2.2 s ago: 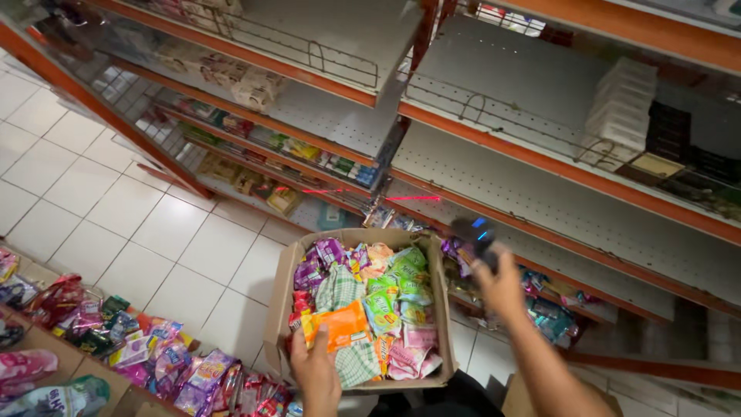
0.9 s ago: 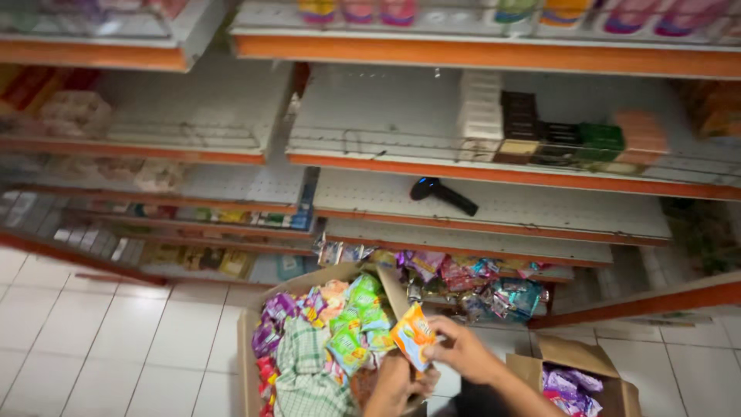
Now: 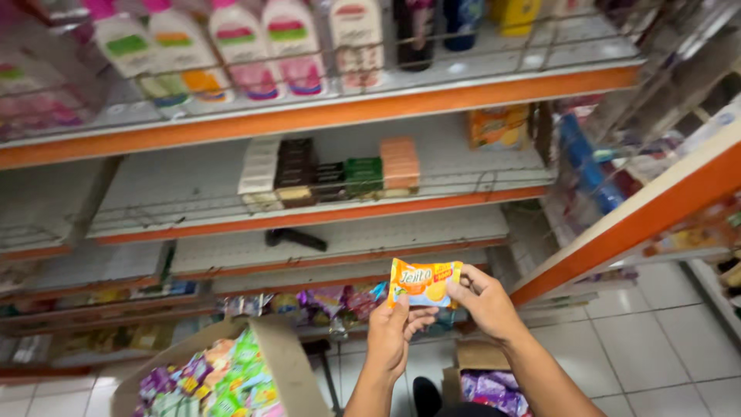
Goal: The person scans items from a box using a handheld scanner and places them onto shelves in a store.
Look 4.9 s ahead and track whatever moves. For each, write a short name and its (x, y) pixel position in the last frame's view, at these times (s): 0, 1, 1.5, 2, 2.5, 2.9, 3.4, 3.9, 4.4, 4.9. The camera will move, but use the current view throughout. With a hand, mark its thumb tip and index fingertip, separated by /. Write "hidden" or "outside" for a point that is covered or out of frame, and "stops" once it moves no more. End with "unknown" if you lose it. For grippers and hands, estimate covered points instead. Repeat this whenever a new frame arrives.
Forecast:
green and white checked cloth: (176, 405) (176, 405) (176, 405) (176, 405) (176, 405) (176, 405) (176, 405) (176, 405) (290, 345) outside
orange Jelita soap packet: (425, 283) (512, 133) (510, 126) (506, 127) (511, 121) (511, 121) hidden hidden hidden hidden
left hand: (404, 296)/(421, 292) (397, 329)/(408, 327) (381, 340)/(388, 337) (381, 343)/(388, 341) (370, 347)/(377, 344) (348, 369)/(355, 364) outside outside outside outside
right hand: (449, 289)/(443, 277) (515, 147)/(533, 113) (515, 147)/(535, 105) (509, 152)/(529, 105) (515, 154)/(535, 103) (511, 161)/(505, 163) (294, 366)/(286, 340) outside (360, 309)/(366, 310) outside

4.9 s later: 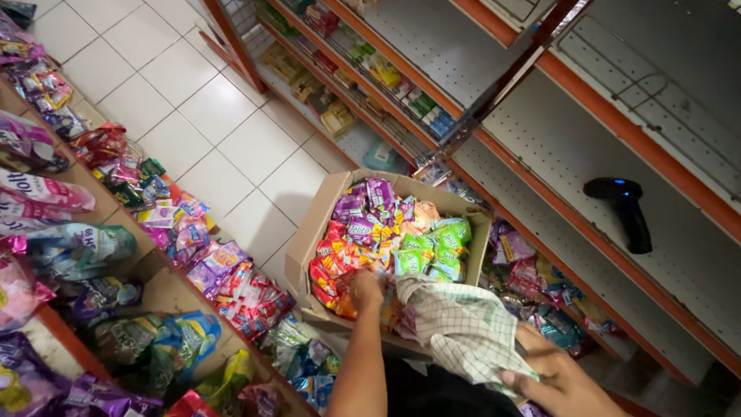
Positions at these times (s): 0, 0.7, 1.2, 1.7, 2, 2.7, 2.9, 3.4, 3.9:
green and white checked cloth: (463, 328) (392, 332) (423, 334) (400, 317) (443, 320) (440, 295) (438, 327) (440, 320) (453, 313)
orange Jelita soap packet: hidden hidden (389, 258) (377, 269) (397, 290) (397, 289) (397, 288) (397, 287) (421, 288)
left hand: (379, 272)/(359, 276) (402, 304)/(403, 283) (421, 284)/(390, 262) (384, 276)/(379, 268) (394, 280)/(398, 268) (405, 286)/(410, 284) (412, 288)/(414, 292) (410, 289)/(406, 272) (421, 296)/(414, 281)
right hand: (503, 374)/(485, 364) (410, 308)/(413, 275) (422, 286)/(408, 275) (411, 282)/(410, 289) (443, 276)/(436, 275) (438, 285)/(432, 280) (439, 275)/(432, 281) (436, 291)/(428, 285) (464, 270)/(450, 280)

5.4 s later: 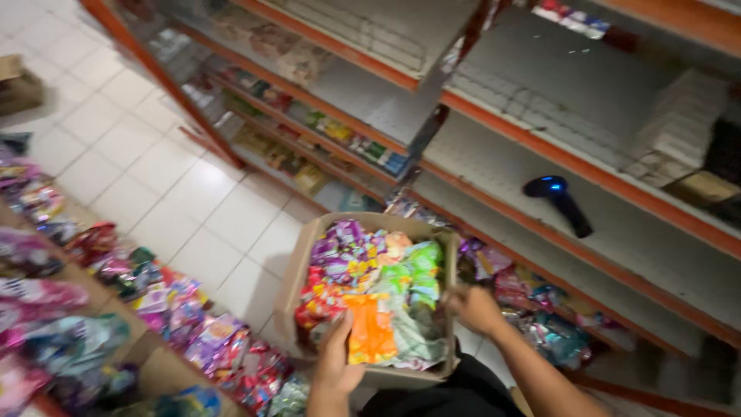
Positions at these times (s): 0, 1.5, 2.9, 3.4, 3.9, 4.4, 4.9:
black handheld barcode scanner: (559, 199) (490, 255) (404, 300) (410, 303) (404, 320) (410, 321) (415, 322)
orange Jelita soap packet: (369, 328) (364, 326) (370, 287) (371, 283) (364, 286) (362, 292) (362, 294)
left hand: (350, 313)/(368, 302) (358, 316)/(361, 299) (361, 275)/(371, 265) (364, 268)/(373, 261) (369, 275)/(370, 273) (369, 282)/(370, 277) (370, 285)/(368, 283)
right hand: (452, 296)/(453, 290) (489, 268)/(492, 252) (412, 319)/(418, 306) (408, 329)/(412, 314) (412, 356)/(415, 325) (422, 352)/(425, 338) (423, 351)/(427, 338)

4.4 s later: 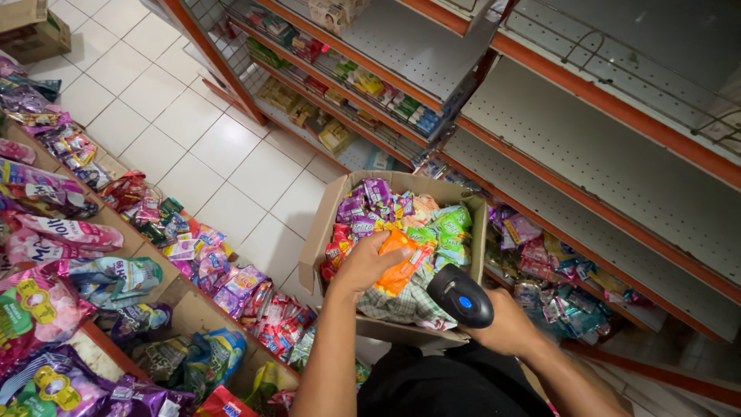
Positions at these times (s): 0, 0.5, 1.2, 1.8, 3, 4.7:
black handheld barcode scanner: (462, 299) (466, 300) (565, 199) (589, 169) (612, 180) (612, 180)
orange Jelita soap packet: (401, 262) (400, 264) (375, 282) (399, 271) outside hidden
left hand: (409, 252)/(408, 247) (409, 256)/(406, 253) (382, 277)/(380, 258) (402, 279)/(394, 252) outside (582, 365)/(573, 357)
right hand: (460, 327)/(463, 313) (461, 326)/(465, 313) (558, 226)/(569, 210) (590, 185)/(604, 168) outside unknown

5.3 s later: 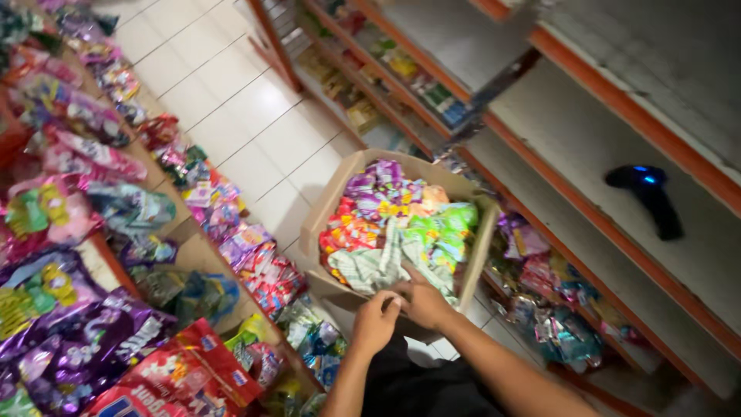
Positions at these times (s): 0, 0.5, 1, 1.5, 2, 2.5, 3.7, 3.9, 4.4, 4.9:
black handheld barcode scanner: (650, 195) (650, 195) (650, 195) (650, 195) (650, 195) (650, 195) (650, 195) (650, 195) (622, 184) (645, 185)
green and white checked cloth: (388, 263) (463, 273) (517, 257) (419, 198) (433, 232) (427, 218) (453, 196) stops
orange Jelita soap packet: hidden hidden hidden (413, 201) (427, 221) (415, 212) (346, 269) (370, 269) (395, 259) (392, 253)
left hand: (398, 300)/(395, 297) (377, 256)/(374, 254) (368, 266)/(365, 266) (418, 217)/(430, 216) (428, 234)/(434, 236) (412, 210)/(418, 214) (351, 267)/(354, 259) (373, 271)/(377, 264) (398, 267)/(402, 257) (380, 252)/(389, 244)
right hand: (409, 300)/(404, 286) (511, 289)/(509, 284) (605, 291)/(590, 279) (412, 233)/(417, 215) (448, 195)/(448, 206) (425, 247)/(421, 233) (414, 285)/(419, 274) (419, 285)/(420, 281) (621, 211)/(659, 197) (647, 211)/(681, 208)

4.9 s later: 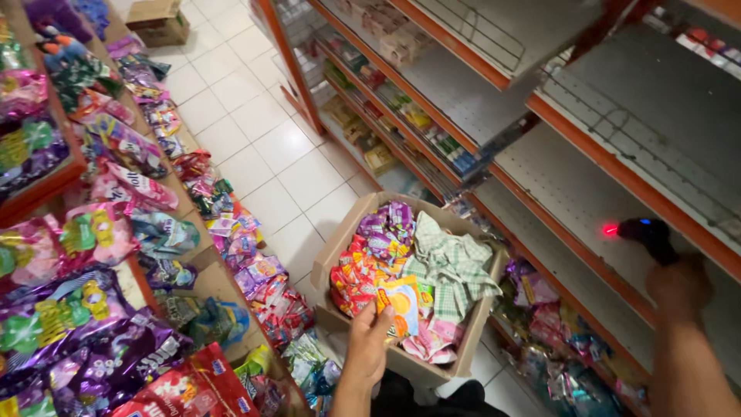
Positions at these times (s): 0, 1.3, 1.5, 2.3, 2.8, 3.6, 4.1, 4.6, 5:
black handheld barcode scanner: (651, 237) (519, 281) (503, 261) (477, 317) (456, 312) (428, 320) (428, 320) hidden hidden
orange Jelita soap packet: (398, 307) (454, 283) (445, 282) (413, 242) (387, 241) (394, 271) (622, 391) outside outside
left hand: (387, 307)/(395, 298) (435, 276)/(451, 273) (432, 286)/(440, 268) (417, 259)/(407, 233) (388, 255)/(380, 236) (380, 275)/(384, 261) (579, 365)/(585, 340) outside outside
right hand: (655, 264)/(689, 261) (474, 296)/(489, 283) (472, 289)/(482, 267) (460, 346)/(463, 331) (444, 341)/(447, 325) (441, 303)/(446, 287) (629, 404)/(631, 379) outside outside

